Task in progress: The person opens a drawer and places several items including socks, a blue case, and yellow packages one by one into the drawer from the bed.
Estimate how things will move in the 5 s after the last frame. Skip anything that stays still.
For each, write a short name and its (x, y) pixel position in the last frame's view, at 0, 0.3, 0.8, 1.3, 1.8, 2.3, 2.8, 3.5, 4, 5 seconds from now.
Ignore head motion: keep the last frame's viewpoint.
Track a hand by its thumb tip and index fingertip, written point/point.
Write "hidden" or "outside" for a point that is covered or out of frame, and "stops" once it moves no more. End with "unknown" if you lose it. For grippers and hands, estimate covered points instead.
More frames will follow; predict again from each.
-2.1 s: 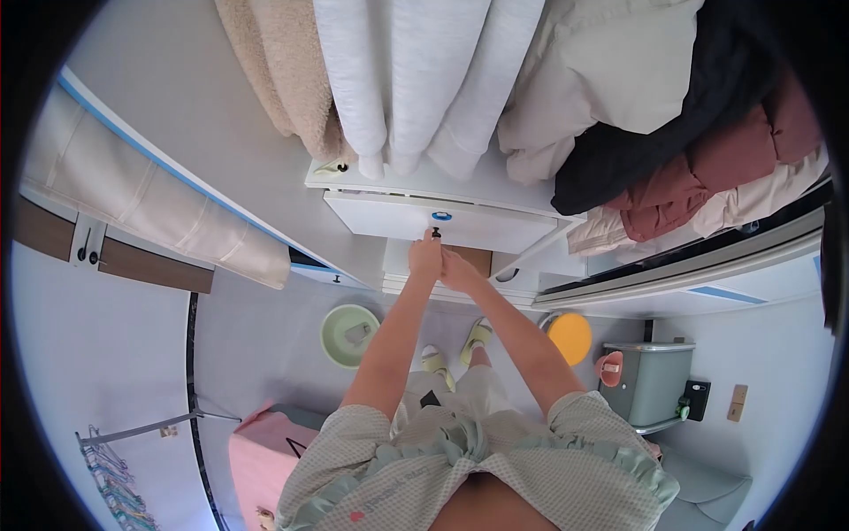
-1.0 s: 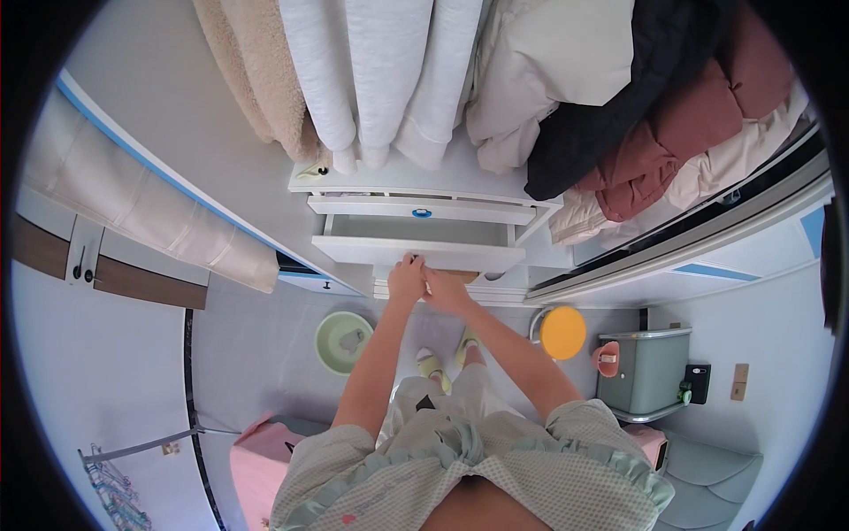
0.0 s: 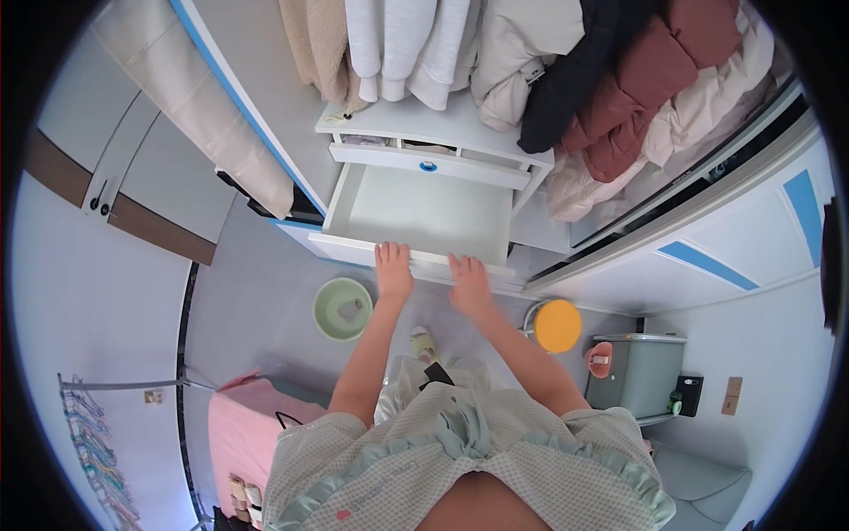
white wardrobe drawer: (419, 216) (418, 236) (412, 251) (407, 249) (414, 250) (404, 277) stops
left hand: (404, 267)/(405, 248) (411, 302)/(410, 280) (407, 323)/(406, 305) (405, 327)/(411, 308) (418, 329)/(403, 308) (430, 411)/(405, 412) (510, 499)/(493, 511) (541, 526)/outside outside outside
right hand: (454, 289)/(454, 257) (452, 318)/(448, 288) (445, 336)/(440, 310) (448, 326)/(451, 312) (450, 314)/(438, 311) (436, 389)/(428, 393) (476, 494)/(469, 499) (511, 529)/(507, 530) outside outside

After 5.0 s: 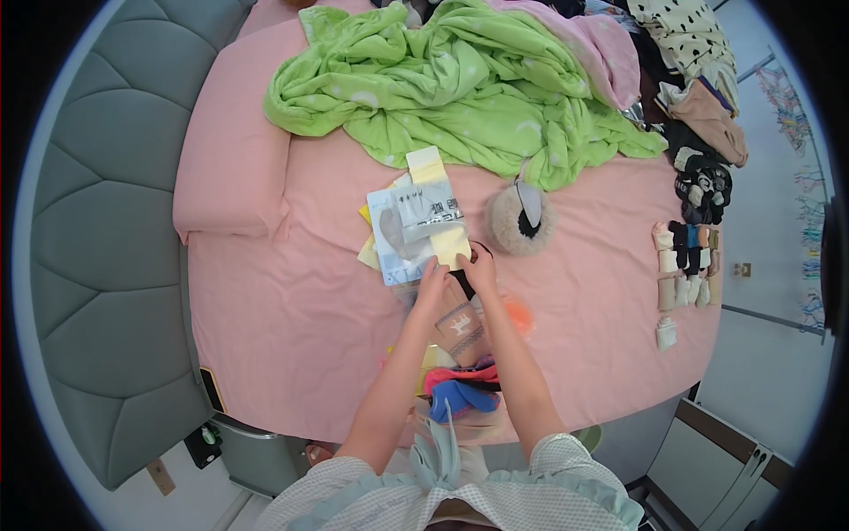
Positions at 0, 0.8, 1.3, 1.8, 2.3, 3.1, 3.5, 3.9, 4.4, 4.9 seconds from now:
pale yellow socks on card: (439, 210) (473, 315) (498, 452) (498, 526) outside outside outside outside outside (568, 528)
left hand: (445, 266)/(440, 258) (444, 354)/(443, 338) (431, 469)/(435, 452) (421, 516)/(433, 502) outside outside outside outside outside outside
right hand: (457, 256)/(465, 245) (489, 341)/(479, 330) (524, 431)/(514, 415) (499, 524)/(508, 507) outside outside outside outside outside outside

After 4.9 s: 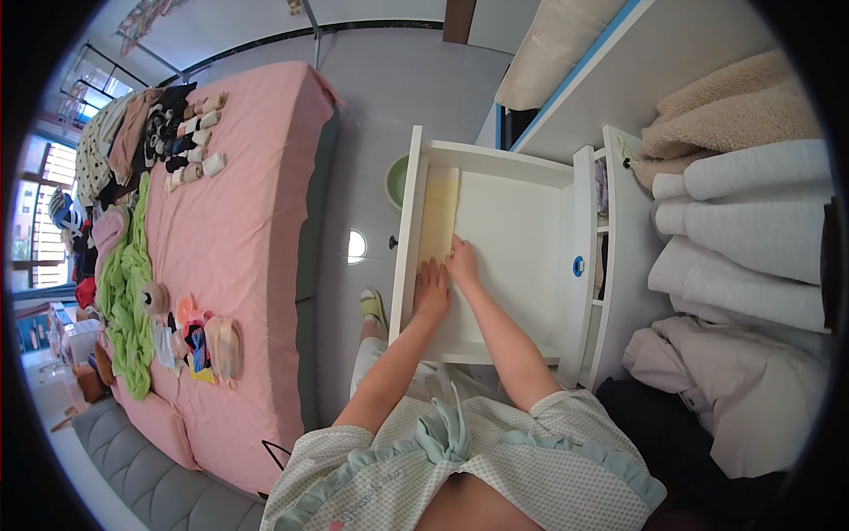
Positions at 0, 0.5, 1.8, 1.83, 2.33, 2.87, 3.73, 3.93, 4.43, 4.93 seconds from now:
long black socks on card: (174, 334) (174, 334) (174, 334) (174, 334) (174, 334) (174, 334) (174, 334) (174, 337) (174, 336) (158, 374)
left hand: (447, 293)/(441, 263) (459, 293)/(456, 260) (225, 418)/(219, 406) (224, 420)/(217, 409) (206, 419)/(201, 411) (193, 395)/(190, 389) (202, 366)/(200, 363) (199, 358)/(197, 355) (185, 350)/(189, 351) (174, 392)/(177, 392)
right hand: (448, 257)/(449, 238) (446, 253)/(443, 236) (227, 409)/(221, 408) (226, 410)/(221, 410) (204, 402)/(202, 402) (190, 378)/(189, 380) (201, 359)/(193, 350) (197, 352)/(189, 341) (195, 344)/(192, 334) (179, 355)/(177, 352)

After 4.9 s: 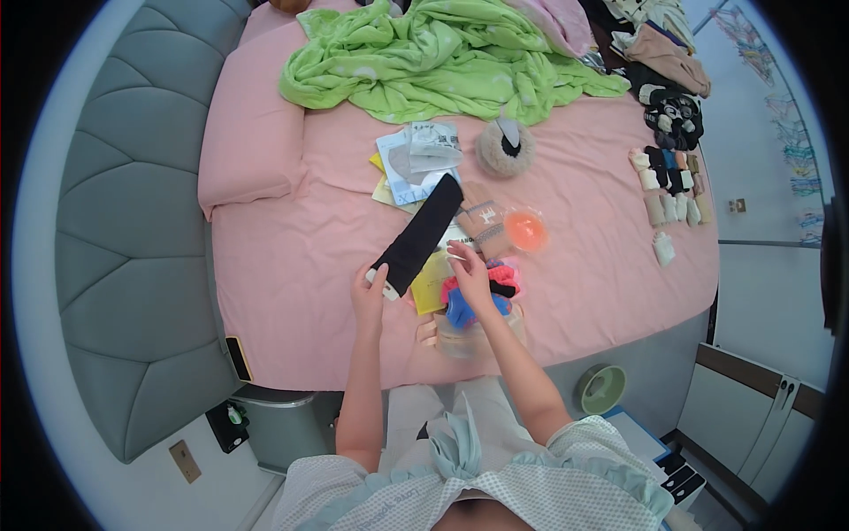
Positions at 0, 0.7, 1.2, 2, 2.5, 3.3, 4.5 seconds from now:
long black socks on card: (417, 235) (527, 302) (506, 375) (558, 479) (579, 515) (601, 518) (605, 471)
left hand: (384, 266)/(383, 262) (481, 366)/(480, 350) (474, 404)/(481, 382) (539, 484)/(546, 475) (567, 518)/(573, 512) (581, 524)/(596, 516) (574, 494)/(587, 488)
right hand: (454, 260)/(452, 244) (542, 320)/(535, 307) (522, 389)/(521, 371) (546, 495)/(554, 483) (558, 526)/(566, 518) (579, 524)/(586, 520) (584, 479)/(592, 475)

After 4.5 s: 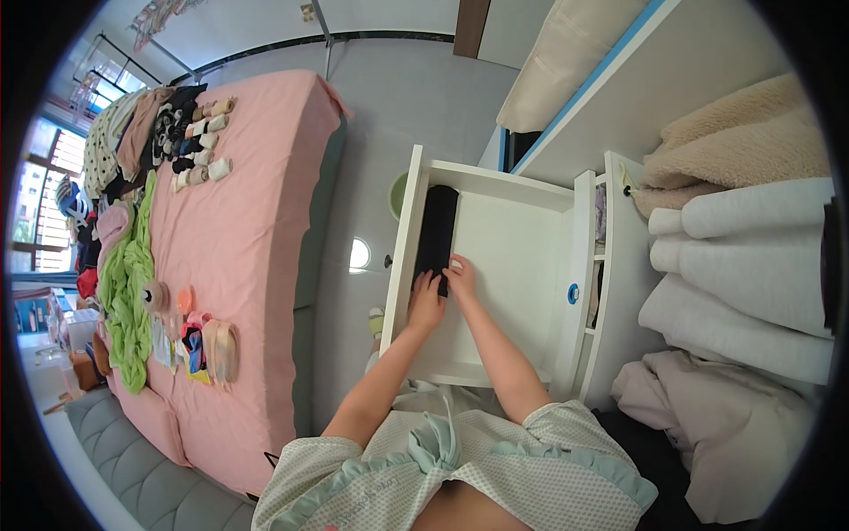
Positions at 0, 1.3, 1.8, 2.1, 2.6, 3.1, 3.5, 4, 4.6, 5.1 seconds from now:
blue and black grip socks bundle: (195, 349) (195, 349) (195, 349) (195, 349) (195, 349) (195, 349) (198, 352) (197, 349) (196, 356) (177, 354)
left hand: (438, 298)/(438, 276) (288, 340)/(288, 326) (225, 400)/(223, 390) (222, 414)/(219, 405) (211, 393)/(208, 386) (216, 370)/(212, 373) (214, 363)/(213, 367) (212, 365)/(212, 364) (214, 362)/(218, 363) (188, 364)/(193, 353)
right hand: (443, 271)/(448, 256) (335, 308)/(327, 307) (238, 369)/(236, 370) (224, 384)/(225, 387) (205, 362)/(205, 363) (207, 342)/(200, 338) (203, 339)/(194, 334) (197, 329)/(195, 325) (193, 343)/(189, 341) (172, 335)/(175, 337)

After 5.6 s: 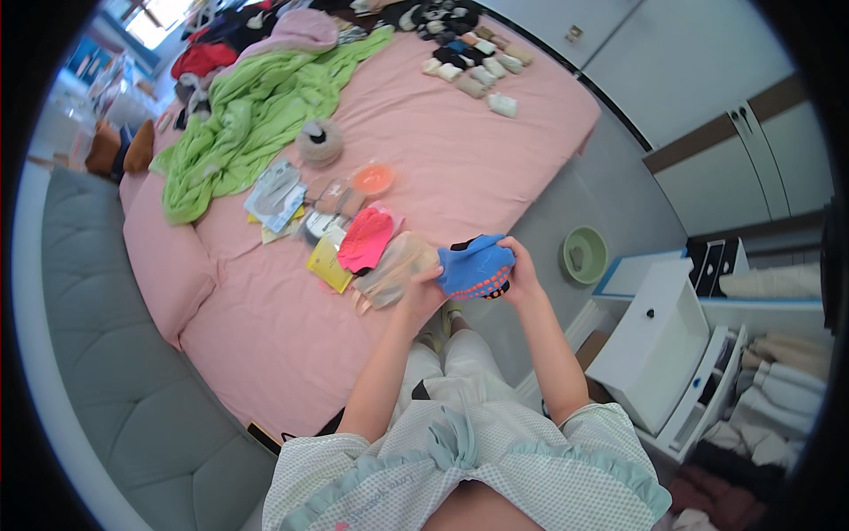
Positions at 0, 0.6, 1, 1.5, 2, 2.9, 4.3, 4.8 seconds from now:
blue and black grip socks bundle: (474, 267) (554, 305) (615, 353) (642, 376) (649, 374) (616, 379) (634, 382) (634, 382)
left hand: (440, 269)/(453, 257) (525, 280)/(524, 279) (600, 328)/(597, 325) (639, 352)/(636, 346) (646, 356)/(650, 345) (609, 367)/(618, 357) (634, 377)/(637, 373) (615, 330)/(620, 322)
right hand: (500, 241)/(480, 243) (590, 310)/(573, 306) (636, 359)/(627, 360) (653, 385)/(652, 381) (661, 387)/(660, 381) (624, 382)/(626, 371) (650, 371)/(649, 366) (645, 344)/(644, 339)

